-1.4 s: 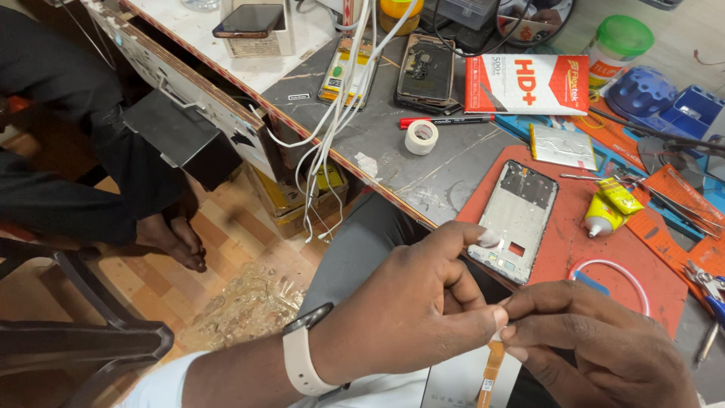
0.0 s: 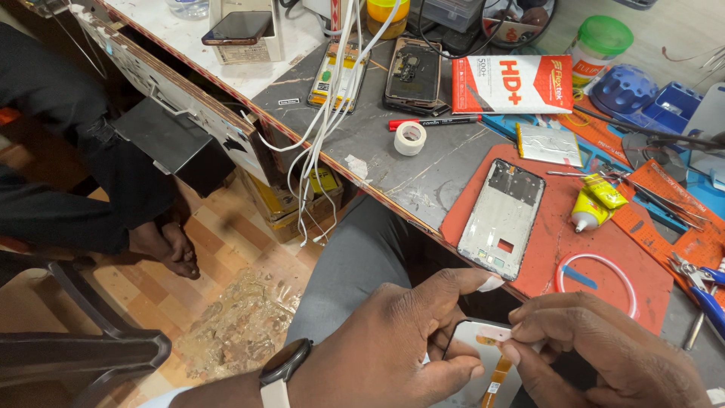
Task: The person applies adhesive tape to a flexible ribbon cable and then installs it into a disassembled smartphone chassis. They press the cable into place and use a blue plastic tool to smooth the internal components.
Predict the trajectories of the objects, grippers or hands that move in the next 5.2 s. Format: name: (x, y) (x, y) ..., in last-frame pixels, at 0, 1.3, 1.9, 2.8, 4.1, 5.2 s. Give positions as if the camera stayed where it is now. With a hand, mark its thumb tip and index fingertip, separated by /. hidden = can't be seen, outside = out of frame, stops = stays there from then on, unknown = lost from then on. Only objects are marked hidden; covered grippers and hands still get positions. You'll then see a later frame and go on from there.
replacement phone screen with ribbon cable: (480, 372) (488, 379) (493, 381) hidden (569, 169) (523, 175)
disassembled smartphone chassis: (502, 219) (502, 219) (502, 219) (502, 219) (480, 161) (498, 182)
left hand: (470, 369)/(485, 276) (474, 383)/(485, 263) (484, 398)/(487, 307) (541, 271)/(549, 228) (476, 135)/(488, 128) (455, 147)/(521, 141)
right hand: (516, 358)/(526, 336) (529, 376)/(544, 345) (535, 371)/(530, 316) unknown

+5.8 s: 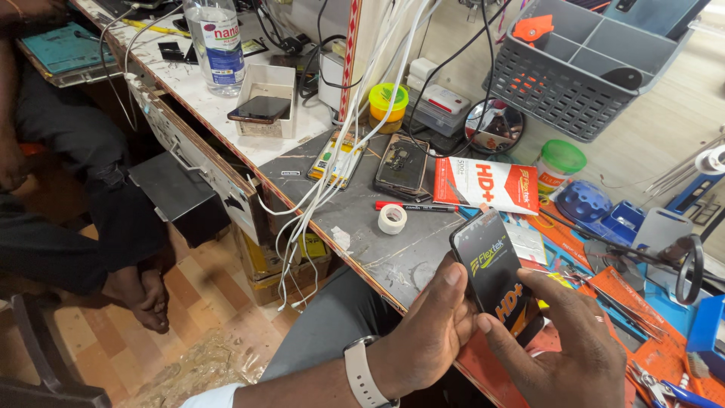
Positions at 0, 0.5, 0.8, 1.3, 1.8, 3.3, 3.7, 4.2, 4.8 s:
replacement phone screen with ribbon cable: (498, 279) (502, 282) (503, 282) (487, 298) (478, 292) (470, 286) (471, 284) (472, 285) (482, 273)
left hand: (448, 264)/(499, 244) (472, 273)/(509, 248) (473, 272)/(509, 258) (459, 265)/(491, 269) (473, 280)/(478, 275) (454, 266)/(460, 275) (453, 265)/(460, 272) (455, 266)/(462, 271) (460, 276)/(454, 248)
right hand: (484, 324)/(522, 278) (481, 326)/(517, 282) (481, 330)/(518, 280) (509, 314)/(503, 306) (514, 309)/(493, 310) (515, 324)/(499, 284) (508, 331)/(500, 289) (501, 333)/(496, 291) (517, 322)/(512, 270)

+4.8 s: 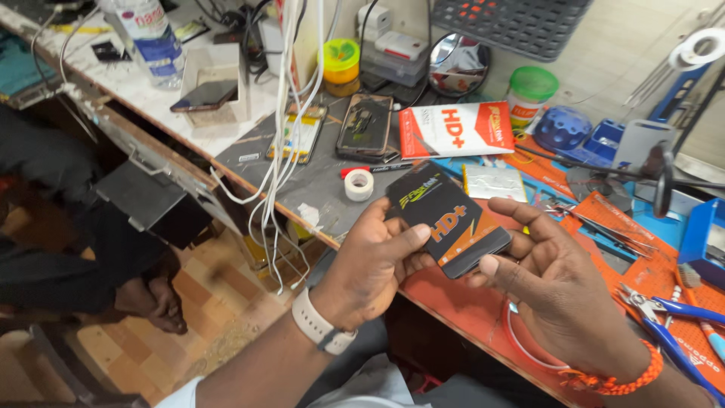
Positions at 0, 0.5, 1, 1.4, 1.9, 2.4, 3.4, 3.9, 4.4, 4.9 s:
replacement phone screen with ribbon cable: (449, 219) (468, 214) (540, 221) (526, 227) (518, 234) (513, 238) (520, 246) (523, 244) (498, 264) (493, 272)
disassembled smartphone chassis: hidden hidden (541, 216) (527, 223) (519, 229) (514, 233) (522, 240) (527, 239) (511, 245) (503, 254)
left hand: (424, 227)/(420, 197) (431, 217)/(375, 161) (566, 240)/(545, 204) (505, 224)/(507, 208) (498, 228)/(500, 211) (511, 234)/(512, 214) (513, 239)/(507, 219) (519, 242)/(512, 215) (494, 253)/(490, 221) (492, 261)/(484, 232)
right hand: (487, 262)/(480, 209) (516, 253)/(505, 215) (544, 259)/(551, 218) (539, 254)/(526, 219) (552, 261)/(532, 234) (550, 261)/(526, 234) (530, 271)/(524, 242) (533, 269)/(524, 242) (529, 278)/(513, 241) (524, 286)/(509, 252)

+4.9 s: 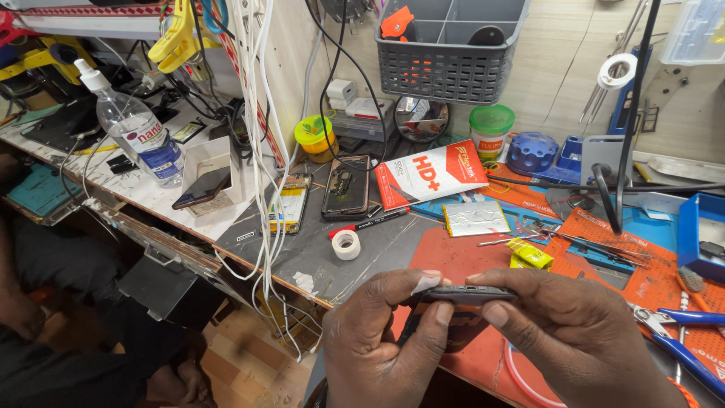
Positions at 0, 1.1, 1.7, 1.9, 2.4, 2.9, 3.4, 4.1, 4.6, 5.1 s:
replacement phone screen with ribbon cable: (459, 312) (452, 255) (444, 282) (444, 286) (434, 288) (440, 249) hidden hidden hidden hidden
disassembled smartphone chassis: (464, 294) hidden (432, 245) (433, 242) (438, 253) (444, 264) (450, 275) (460, 300) (461, 305) (464, 307)
left hand: (444, 304)/(432, 279) (390, 301)/(369, 245) (381, 298)/(363, 287) (381, 302)/(368, 295) (369, 279)/(352, 262) (399, 221)/(407, 233) (437, 244)/(464, 241) (455, 273)/(471, 292) (455, 273)/(467, 296) (457, 275)/(465, 299)
right hand: (498, 319)/(481, 287) (517, 261)/(499, 246) (476, 317)/(462, 291) (482, 317)/(469, 297) (478, 324)/(463, 302) (483, 273)/(459, 276) (446, 335)/(464, 276) (467, 287)/(462, 261) (468, 290)/(457, 265) (474, 291)/(461, 264)

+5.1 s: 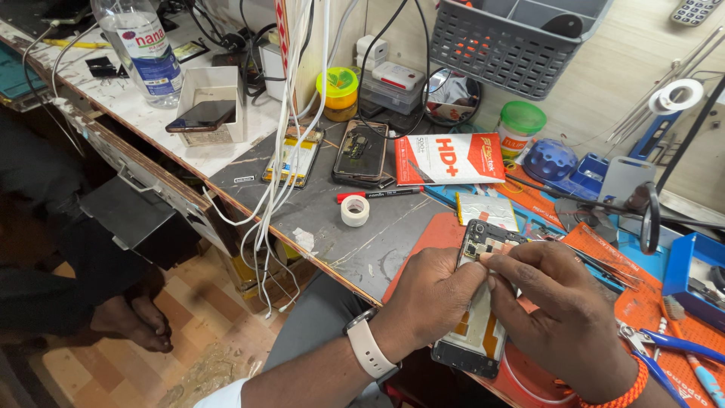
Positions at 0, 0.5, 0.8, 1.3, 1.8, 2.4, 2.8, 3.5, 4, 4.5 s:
left hand: (478, 265)/(478, 290) (477, 265)/(477, 290) (478, 266)/(476, 292) (482, 275)/(481, 290) (479, 270)/(491, 288) (482, 273)/(485, 291) (483, 273)/(491, 292) (483, 275)/(485, 294) (482, 280)/(478, 306) (487, 281)/(476, 309)

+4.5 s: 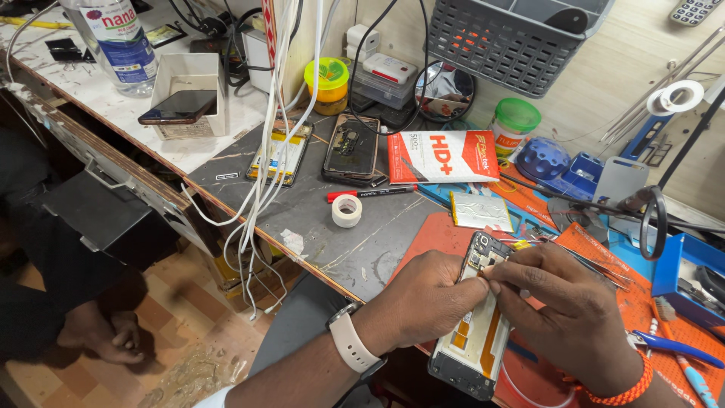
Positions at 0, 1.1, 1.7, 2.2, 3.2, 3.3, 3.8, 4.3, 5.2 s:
left hand: (481, 285)/(469, 313) (477, 288)/(469, 312) (485, 284)/(481, 303) (483, 286)/(476, 309) (478, 289)/(470, 310) (476, 290)/(474, 309) (476, 309)/(491, 292) (470, 305)/(486, 295) (478, 288)/(488, 288)
right hand: (497, 289)/(493, 269) (494, 290)/(489, 269) (493, 288)/(491, 263) (495, 290)/(488, 266) (496, 293)/(481, 267) (496, 293)/(481, 267) (498, 280)/(508, 237) (500, 275)/(493, 240) (496, 287)/(507, 248)

